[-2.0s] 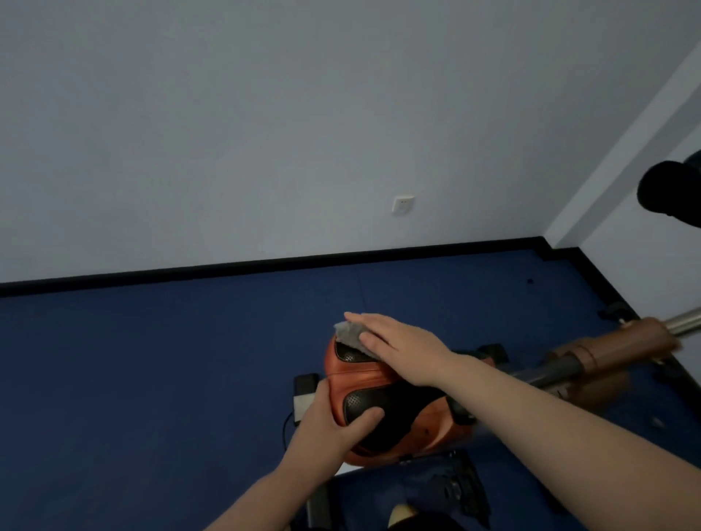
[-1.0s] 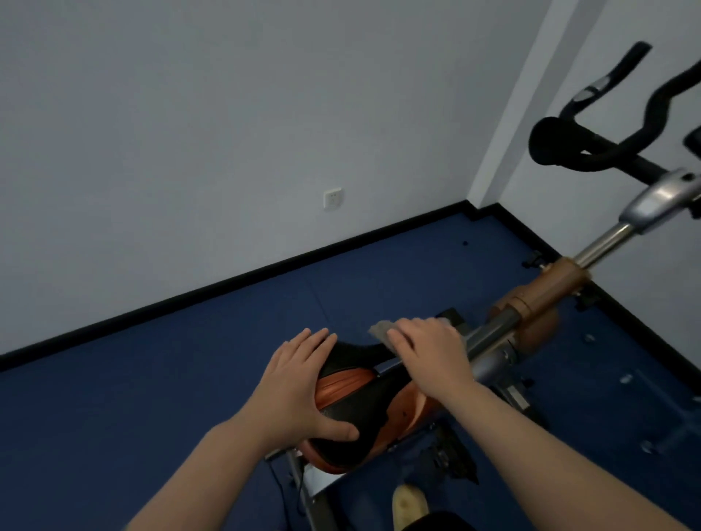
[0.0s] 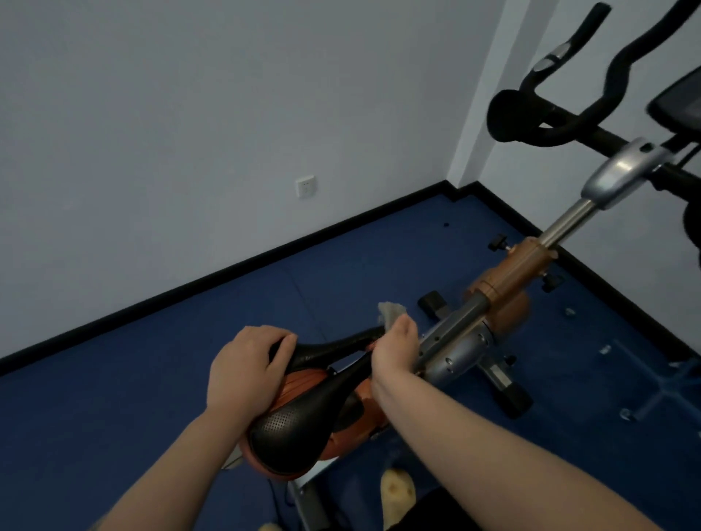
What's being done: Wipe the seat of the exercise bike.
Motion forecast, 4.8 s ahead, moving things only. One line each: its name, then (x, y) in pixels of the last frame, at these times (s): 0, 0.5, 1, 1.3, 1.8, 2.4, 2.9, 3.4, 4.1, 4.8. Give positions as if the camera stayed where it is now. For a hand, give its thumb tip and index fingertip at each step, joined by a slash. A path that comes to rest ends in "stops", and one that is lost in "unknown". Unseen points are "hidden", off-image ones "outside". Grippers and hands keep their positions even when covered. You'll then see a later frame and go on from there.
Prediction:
gray cleaning cloth: (391, 316) (369, 364) (374, 356) (325, 371) (318, 381) (325, 397) (310, 389) (374, 345) (334, 353) (334, 356)
left hand: (291, 335)/(295, 338) (281, 334)/(290, 336) (277, 350)/(292, 334) (246, 351)/(283, 340) (245, 377)/(274, 341) (245, 377)/(278, 341) (248, 376)/(278, 341) (248, 373)/(275, 343) (258, 368)/(244, 335) (256, 369)/(245, 338)
right hand: (407, 320)/(404, 315) (385, 337)/(411, 347) (347, 357)/(393, 362) (313, 379)/(344, 355) (308, 391)/(360, 382) (316, 412)/(361, 404) (284, 395)/(345, 383) (361, 345)/(407, 350) (321, 340)/(325, 345) (330, 358)/(324, 339)

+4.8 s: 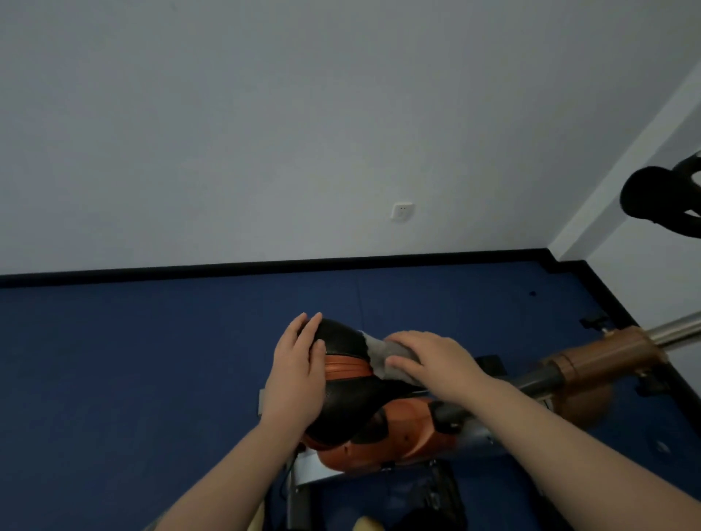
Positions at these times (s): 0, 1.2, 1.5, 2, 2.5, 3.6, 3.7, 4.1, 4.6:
gray cleaning cloth: (387, 358) (369, 354) (332, 334) (290, 344) (281, 365) (312, 342) (330, 343) (334, 346) (423, 358)
left hand: (320, 337)/(319, 309) (308, 340)/(294, 319) (333, 365)/(285, 330) (336, 394)/(323, 389) (335, 393)/(322, 381) (334, 399)/(287, 360) (337, 397)/(284, 349) (333, 398)/(296, 332) (317, 398)/(322, 330)
right hand: (384, 357)/(382, 340) (366, 348)/(369, 334) (329, 318)/(344, 327) (271, 331)/(278, 343) (255, 372)/(270, 380) (307, 313)/(300, 318) (330, 319)/(323, 316) (339, 318)/(342, 317) (424, 349)/(447, 342)

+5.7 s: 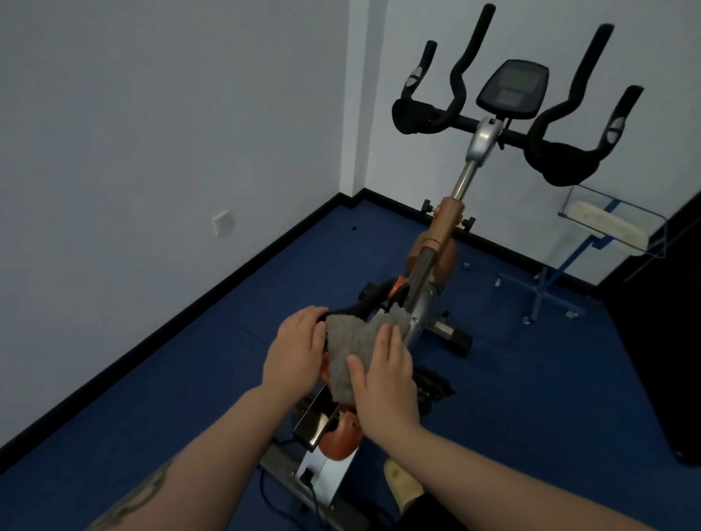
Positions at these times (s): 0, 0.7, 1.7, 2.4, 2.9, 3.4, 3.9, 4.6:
gray cleaning cloth: (359, 347) (365, 357) (387, 299) (368, 325) (369, 307) (373, 312) (365, 312) (317, 338)
left hand: (320, 320)/(327, 308) (315, 322)/(325, 308) (315, 315)/(321, 310) (306, 326)/(306, 314) (315, 340)/(296, 323) (314, 340)/(296, 323) (314, 340)/(297, 321) (383, 362)/(300, 361)
right hand: (349, 351)/(385, 318) (336, 374)/(394, 330) (379, 287)/(403, 297) (355, 328)/(331, 308) (357, 297)/(353, 300) (368, 313)/(347, 303) (371, 306)/(347, 291) (310, 324)/(294, 319)

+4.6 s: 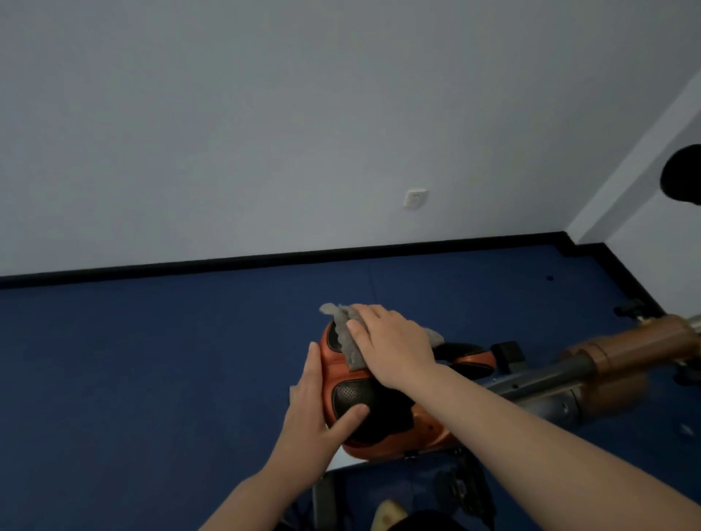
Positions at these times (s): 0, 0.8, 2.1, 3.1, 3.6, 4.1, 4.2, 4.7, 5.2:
gray cleaning cloth: (353, 335) (355, 348) (320, 374) (323, 375) (313, 375) (320, 364) (317, 373) (326, 385) (312, 376)
left hand: (368, 405)/(313, 337) (273, 383)/(296, 347) (276, 390)/(300, 363) (283, 415)/(306, 383) (280, 416)/(305, 383) (273, 418)/(292, 390) (272, 420)/(298, 383) (269, 420)/(302, 377) (266, 419)/(300, 379)
right hand: (351, 318)/(352, 305) (313, 372)/(361, 341) (308, 385)/(337, 366) (323, 378)/(339, 358) (314, 378)/(327, 356) (301, 378)/(314, 356) (312, 382)/(328, 359) (310, 384)/(341, 371) (296, 387)/(315, 360)

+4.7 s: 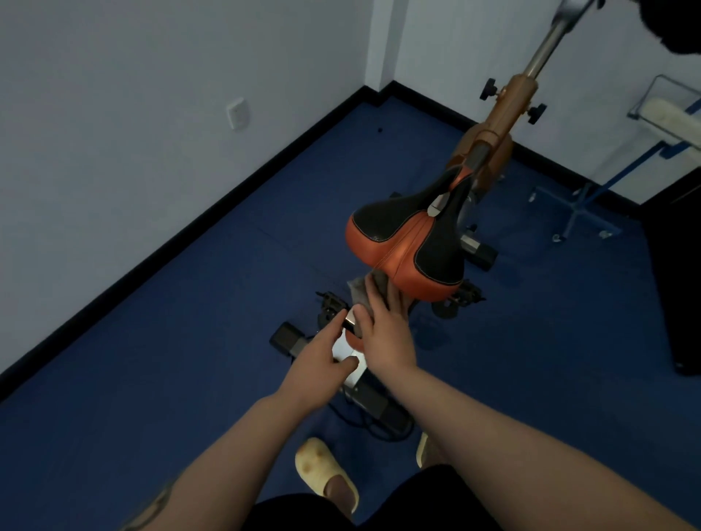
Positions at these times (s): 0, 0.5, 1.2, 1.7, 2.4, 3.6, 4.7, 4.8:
gray cleaning cloth: (369, 291) (353, 296) (355, 297) (336, 290) (438, 239) (439, 230) (442, 194) (421, 203)
left hand: (354, 356)/(344, 305) (348, 359)/(341, 310) (345, 366)/(341, 310) (319, 341)/(324, 286) (386, 237)/(400, 204) (397, 231)/(398, 194) (403, 221)/(357, 200) (409, 226)/(361, 205)
right hand: (358, 302)/(368, 273) (350, 314)/(342, 284) (353, 313)/(347, 285) (331, 290)/(328, 268) (413, 256)/(416, 224) (426, 226)/(463, 211) (428, 169)/(416, 179) (407, 187)/(403, 196)

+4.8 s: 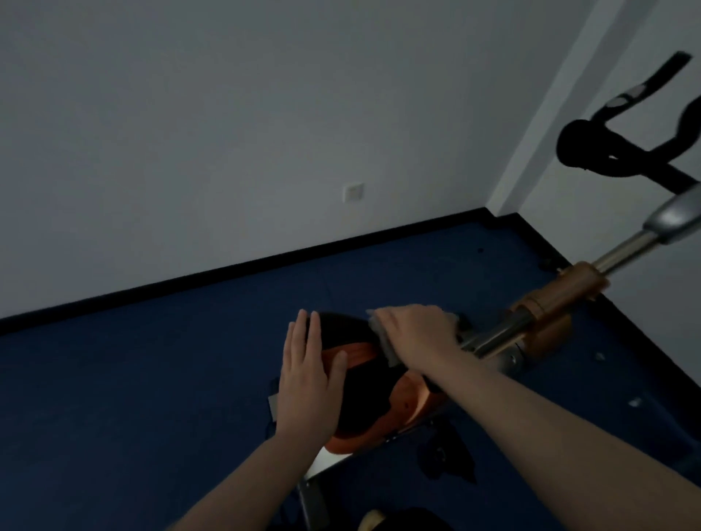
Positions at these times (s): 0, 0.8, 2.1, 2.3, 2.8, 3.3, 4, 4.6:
gray cleaning cloth: (389, 335) (331, 326) (309, 325) (298, 330) (320, 331) (334, 327) (305, 337) (306, 327)
left hand: (343, 348)/(313, 308) (369, 391)/(292, 319) (363, 397)/(329, 366) (364, 397)/(329, 366) (364, 398)/(330, 366) (366, 400)/(328, 367) (362, 405)/(340, 370) (357, 407)/(346, 385)
right hand: (377, 314)/(380, 320) (320, 306)/(322, 309) (293, 312)/(296, 323) (296, 333)/(289, 328) (311, 318)/(303, 308) (327, 310)/(332, 314) (289, 347)/(288, 330) (290, 324)/(295, 322)

